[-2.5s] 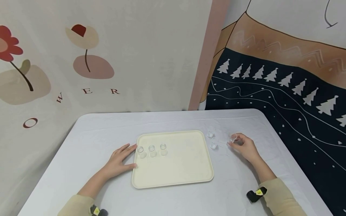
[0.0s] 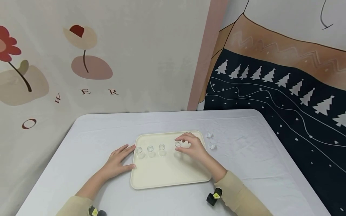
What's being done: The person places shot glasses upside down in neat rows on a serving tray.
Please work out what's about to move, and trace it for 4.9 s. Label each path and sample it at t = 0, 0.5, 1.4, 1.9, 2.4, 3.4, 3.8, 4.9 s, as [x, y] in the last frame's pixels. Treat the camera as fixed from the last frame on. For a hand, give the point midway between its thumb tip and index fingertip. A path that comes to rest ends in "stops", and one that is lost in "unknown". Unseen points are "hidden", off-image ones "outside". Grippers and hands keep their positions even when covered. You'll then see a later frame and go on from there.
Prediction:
clear shot glass: [213, 145] [213, 145] [213, 145] [213, 145] [213, 145] [213, 143] [214, 144] [206, 142]
right hand: [171, 145] [166, 147] [173, 146] [191, 143] [208, 141] [208, 145] [208, 147] [205, 142]

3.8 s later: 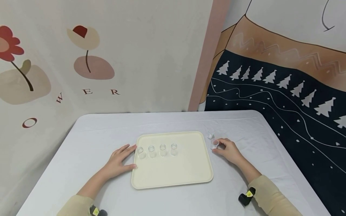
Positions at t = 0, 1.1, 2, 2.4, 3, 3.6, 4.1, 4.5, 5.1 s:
clear shot glass: [215, 145] [207, 142] [194, 144] [187, 147] [185, 149] stops
right hand: [209, 147] [206, 142] [188, 141] [180, 145] [177, 146] [185, 144] [200, 137] [207, 135] [209, 132]

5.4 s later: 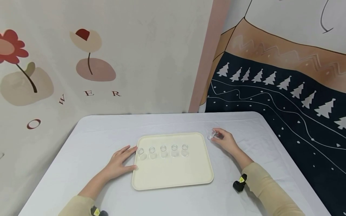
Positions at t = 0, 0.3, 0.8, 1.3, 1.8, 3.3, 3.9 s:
clear shot glass: [212, 135] [211, 135] [213, 136] [215, 136] [217, 139] [202, 145] [198, 148]
right hand: [207, 134] [206, 136] [207, 138] [209, 139] [210, 139] [196, 143] [192, 146]

